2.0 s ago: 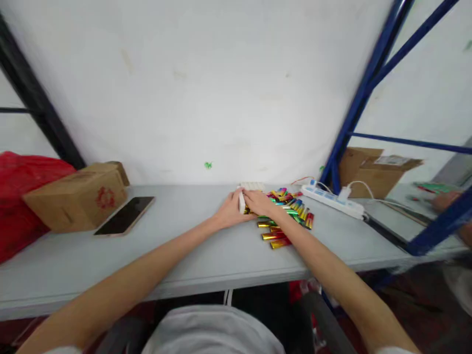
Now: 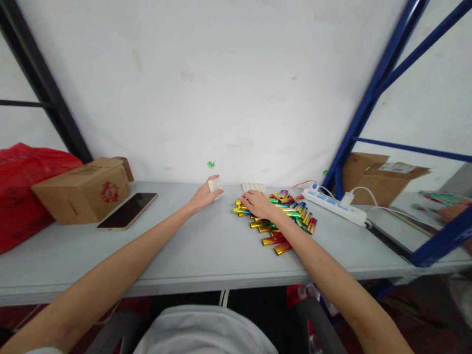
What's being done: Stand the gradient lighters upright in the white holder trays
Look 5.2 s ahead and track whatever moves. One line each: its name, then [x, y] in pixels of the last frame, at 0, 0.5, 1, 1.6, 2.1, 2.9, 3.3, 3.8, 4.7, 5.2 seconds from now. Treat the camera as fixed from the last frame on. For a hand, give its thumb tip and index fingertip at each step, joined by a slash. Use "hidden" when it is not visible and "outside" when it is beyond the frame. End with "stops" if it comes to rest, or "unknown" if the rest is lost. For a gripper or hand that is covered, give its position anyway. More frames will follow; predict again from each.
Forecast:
white holder tray: [215, 186] [220, 193] [233, 186] [227, 186] stops
white holder tray: [254, 187] [254, 187] [254, 187] [256, 186] [261, 184] [197, 205] [207, 209] [211, 208] stops
red-gold gradient lighter: [273, 240] [273, 240] [273, 240] [273, 240] [273, 240] [273, 240] [274, 236] [253, 239] [254, 192] [227, 192]
left hand: [222, 190]/[218, 176] [222, 199]/[217, 190] [230, 190]/[230, 188] [246, 191]/[246, 189] [248, 185]/[248, 186] [189, 218]/[190, 207] [201, 222]/[208, 203] [207, 220]/[212, 203] [211, 222]/[211, 207] [212, 223]/[212, 208]
right hand: [240, 199]/[242, 201] [251, 190]/[252, 193] [271, 183]/[271, 185] [258, 191]/[259, 196] [272, 184]/[270, 184] [277, 217]/[272, 198] [282, 245]/[284, 218] [281, 241]/[283, 215] [248, 191]/[250, 192] [225, 183]/[226, 195]

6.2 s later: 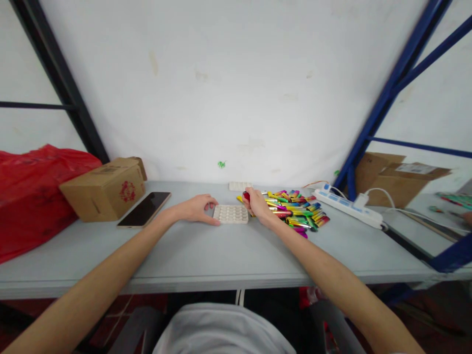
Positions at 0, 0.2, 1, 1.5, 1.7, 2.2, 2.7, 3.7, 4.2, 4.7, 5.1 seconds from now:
red-gold gradient lighter: [246, 198] [247, 197] [230, 206] [223, 204] [222, 204] [222, 204] [218, 201] stops
red-gold gradient lighter: hidden hidden hidden hidden hidden hidden hidden [254, 200] [256, 192] [248, 192] [240, 199]
right hand: [245, 188]/[248, 201] [246, 187]/[249, 201] [228, 197]/[231, 203] [224, 199]/[225, 201] [221, 201]/[222, 202] [221, 203]/[222, 203] [243, 198]/[242, 193] [248, 201]/[251, 201] [249, 182]/[253, 185] [245, 183]/[244, 192] [237, 194]/[241, 208]

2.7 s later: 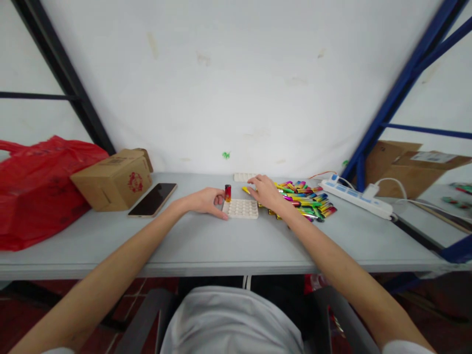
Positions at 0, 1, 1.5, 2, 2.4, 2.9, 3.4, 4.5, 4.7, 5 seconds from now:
red-gold gradient lighter: hidden [258, 191] [261, 182] [253, 182] [244, 190] [250, 185] [253, 184] [250, 189] [248, 186] [239, 196]
left hand: [226, 219]/[227, 203] [220, 218]/[216, 205] [221, 218]/[215, 205] [221, 218]/[216, 205] stops
right hand: [247, 189]/[246, 184] [252, 191]/[255, 191] [253, 172]/[258, 175] [249, 174]/[249, 182] [242, 184]/[245, 198] [243, 180]/[250, 189] [242, 180]/[253, 193] [242, 187]/[251, 195] [239, 185]/[245, 193] [234, 191]/[243, 199]

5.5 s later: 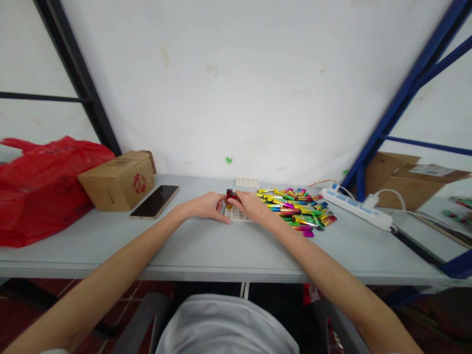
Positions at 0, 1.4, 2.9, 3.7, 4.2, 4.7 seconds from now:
silver-gold gradient lighter: hidden [250, 189] [248, 194] [236, 202] [224, 202] [225, 202]
right hand: [228, 201]/[234, 202] [253, 191]/[254, 189] [241, 192]/[251, 203] [232, 197]/[239, 204] [224, 205]/[230, 204] [271, 194]/[270, 191]

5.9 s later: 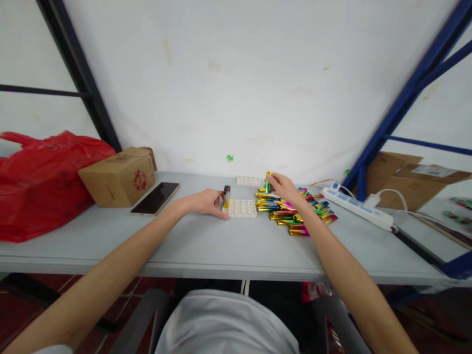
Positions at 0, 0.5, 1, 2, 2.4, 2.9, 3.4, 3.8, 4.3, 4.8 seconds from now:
green-gold gradient lighter: [268, 182] [259, 188] [256, 189] [253, 189] [243, 199] [228, 203] stops
right hand: [266, 177]/[265, 184] [253, 184]/[259, 193] [246, 186]/[258, 198] [246, 188]/[250, 195] [238, 194]/[245, 200] [227, 200]/[233, 204] [239, 194]/[244, 199] [266, 196]/[266, 193] [266, 198]/[266, 197] [258, 186]/[259, 186]

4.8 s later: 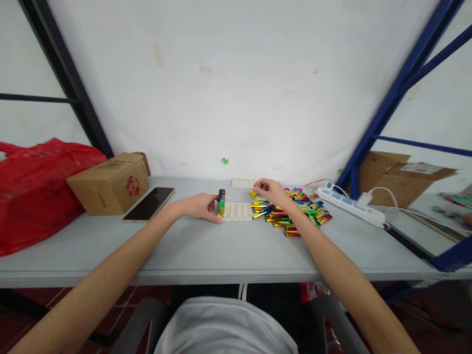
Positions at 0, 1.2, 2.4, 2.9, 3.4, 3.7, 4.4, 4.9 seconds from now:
silver-gold gradient lighter: [257, 190] [255, 191] [234, 206] [221, 210] stops
right hand: [254, 188]/[255, 189] [253, 182]/[259, 195] [229, 199]/[239, 208] [217, 211]/[228, 214] [261, 192]/[260, 192] [260, 197]/[261, 195] [255, 185]/[256, 186] [246, 184]/[246, 191]

